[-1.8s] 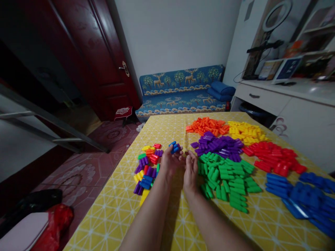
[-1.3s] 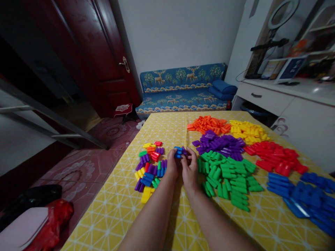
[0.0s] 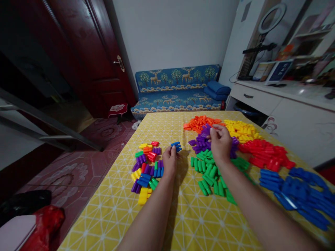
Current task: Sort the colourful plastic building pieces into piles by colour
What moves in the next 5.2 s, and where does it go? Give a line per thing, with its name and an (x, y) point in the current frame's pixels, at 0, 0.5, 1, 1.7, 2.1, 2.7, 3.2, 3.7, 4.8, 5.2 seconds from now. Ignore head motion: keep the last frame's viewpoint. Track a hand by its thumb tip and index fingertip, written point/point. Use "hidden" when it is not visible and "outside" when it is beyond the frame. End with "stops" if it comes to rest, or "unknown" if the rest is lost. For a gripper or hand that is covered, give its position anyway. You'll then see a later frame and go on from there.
blue three-prong piece: (176, 146) (179, 147) (188, 151) (295, 174) (287, 177) hidden hidden hidden hidden hidden
small purple piece: (207, 130) (217, 137) hidden hidden hidden hidden hidden hidden hidden hidden
red two-prong piece: (155, 144) (155, 144) (155, 144) (155, 144) (155, 144) (155, 144) (155, 144) (169, 136) (171, 134) (171, 134)
orange building piece: (148, 149) (148, 149) (148, 149) (148, 149) (148, 149) (148, 149) (158, 145) (168, 142) stops
yellow three-prong piece: (144, 196) (144, 196) (144, 196) (144, 196) (144, 196) (144, 196) (144, 196) (154, 192) hidden hidden
left hand: (176, 145)/(179, 148) (180, 147)/(177, 143) (187, 150)/(182, 146) (182, 147)/(185, 149) (181, 146)/(184, 149) (170, 141)/(172, 141) (144, 151)/(142, 146) (164, 137)/(163, 136) unknown
right hand: (211, 130)/(210, 128) (218, 135)/(216, 136) (188, 155)/(178, 144) (281, 170)/(288, 165) (206, 162)/(204, 152) (181, 156)/(178, 152) (180, 156)/(177, 152) (181, 154)/(178, 149) (175, 164)/(174, 150) (174, 166)/(173, 153)

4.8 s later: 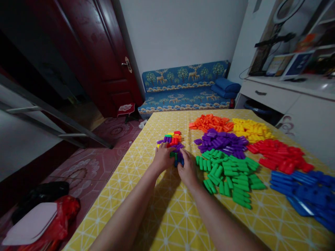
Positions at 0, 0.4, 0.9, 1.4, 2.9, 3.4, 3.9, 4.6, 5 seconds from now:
blue building piece: hidden hidden hidden hidden (172, 149) (165, 152) (171, 157) (181, 160) (301, 169)
long purple piece: hidden hidden hidden (184, 156) (178, 173) stops
right hand: (180, 163)/(179, 148) (179, 164)/(179, 152) (172, 172)/(174, 160) (182, 157)/(185, 156) (177, 159)/(176, 149) (180, 157)/(179, 152) (175, 162)/(175, 149) (178, 163)/(183, 154) (289, 169)/(301, 165)

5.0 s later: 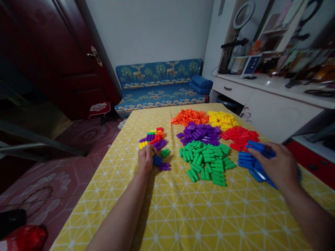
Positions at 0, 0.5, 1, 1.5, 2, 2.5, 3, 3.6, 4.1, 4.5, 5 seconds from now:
bunch of yellow pieces: hidden hidden hidden hidden hidden hidden hidden (162, 137) (158, 145) stops
green building piece: (151, 133) (151, 133) (151, 133) (151, 133) (151, 133) (151, 133) (146, 136) (141, 138) stops
left hand: (149, 145)/(157, 153) (144, 142)/(152, 150) (147, 142)/(150, 143) (164, 148)/(165, 141) (154, 143)/(158, 144) (154, 142)/(157, 144) (160, 136)/(159, 128) (159, 141)/(164, 136) (163, 154)/(162, 143) stops
right hand: (249, 148)/(256, 143) (199, 160)/(196, 152) (154, 164)/(156, 150) (165, 149)/(165, 145) (163, 153)/(167, 142) (165, 151)/(165, 148) (165, 152)/(163, 146) (164, 152)/(162, 149) (165, 151)/(163, 147) (162, 137)/(161, 132) (164, 135)/(163, 135)

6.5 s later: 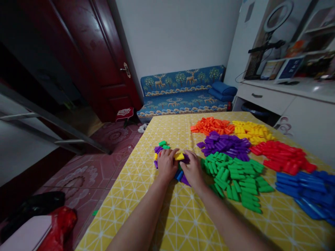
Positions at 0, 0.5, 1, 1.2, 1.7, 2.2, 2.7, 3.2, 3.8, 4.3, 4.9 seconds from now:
bunch of yellow pieces: (179, 157) (182, 159) (186, 157) (179, 158) (179, 158) (193, 150) (251, 119) hidden hidden hidden hidden
bunch of purple pieces: (184, 156) (184, 156) (184, 156) (184, 156) (184, 156) (184, 156) (184, 156) (184, 156) (184, 156) (184, 156) (174, 164)
orange building piece: hidden hidden hidden hidden hidden hidden (167, 151) (167, 151) (171, 152) (170, 153) (177, 156)
left hand: (176, 160)/(179, 149) (179, 160)/(181, 153) (172, 153)/(171, 145) (175, 154)/(173, 147) (174, 156)/(177, 150) (175, 156)/(177, 150) (176, 156)/(180, 151) (176, 157)/(180, 151) (169, 153)/(170, 147) (169, 156)/(166, 148) (170, 154)/(172, 147)
right hand: (183, 162)/(183, 151) (182, 159)/(183, 156) (184, 158)/(186, 154) (180, 162)/(181, 159) (179, 163)/(179, 159) (192, 153)/(193, 150) (246, 120)/(253, 121) unknown

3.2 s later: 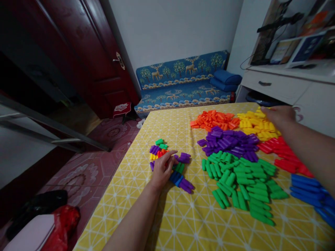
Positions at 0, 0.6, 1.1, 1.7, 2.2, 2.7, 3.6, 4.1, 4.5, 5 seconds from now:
bunch of purple pieces: (184, 158) (184, 158) (184, 158) (168, 174) (179, 162) (181, 170) (224, 134) (232, 131) hidden hidden
orange building piece: (163, 152) (166, 155) (166, 156) (171, 164) (171, 164) (171, 164) (171, 164) (171, 164) (171, 164) (167, 164)
green two-prong piece: (180, 168) (180, 168) (178, 169) (179, 174) (181, 180) stops
left hand: (173, 159)/(177, 152) (165, 154)/(166, 148) (166, 156)/(163, 148) (167, 155)/(169, 147) (180, 164)/(179, 152) (168, 156)/(170, 156) (170, 156)/(171, 152) (169, 155)/(171, 150) (166, 154)/(169, 149) (164, 153)/(167, 149)

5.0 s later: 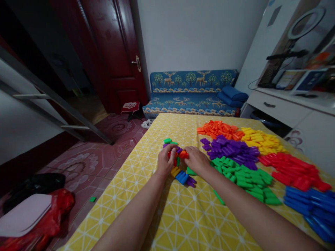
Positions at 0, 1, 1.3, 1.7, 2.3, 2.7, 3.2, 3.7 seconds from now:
purple two-prong piece: (178, 150) (178, 150) (178, 150) (178, 150) (186, 149) (190, 151) (189, 152) (186, 151)
small red piece: hidden (173, 154) (173, 154) (172, 153) (176, 155) (168, 150) (166, 146) (166, 146)
blue ribbed piece: (182, 177) (182, 177) (181, 176) (179, 163) (182, 169) stops
left hand: (176, 149)/(178, 146) (170, 145)/(173, 144) (163, 144)/(167, 143) (177, 154)/(175, 146) (179, 157)/(183, 150) (173, 149)/(174, 146) (179, 162)/(184, 150) (177, 156)/(182, 157)
right hand: (188, 157)/(184, 150) (192, 157)/(194, 142) (177, 179)/(180, 158) (178, 165)/(179, 148) (182, 155)/(185, 144) (189, 154)/(189, 147) (188, 155)/(188, 147) (186, 157)/(184, 146)

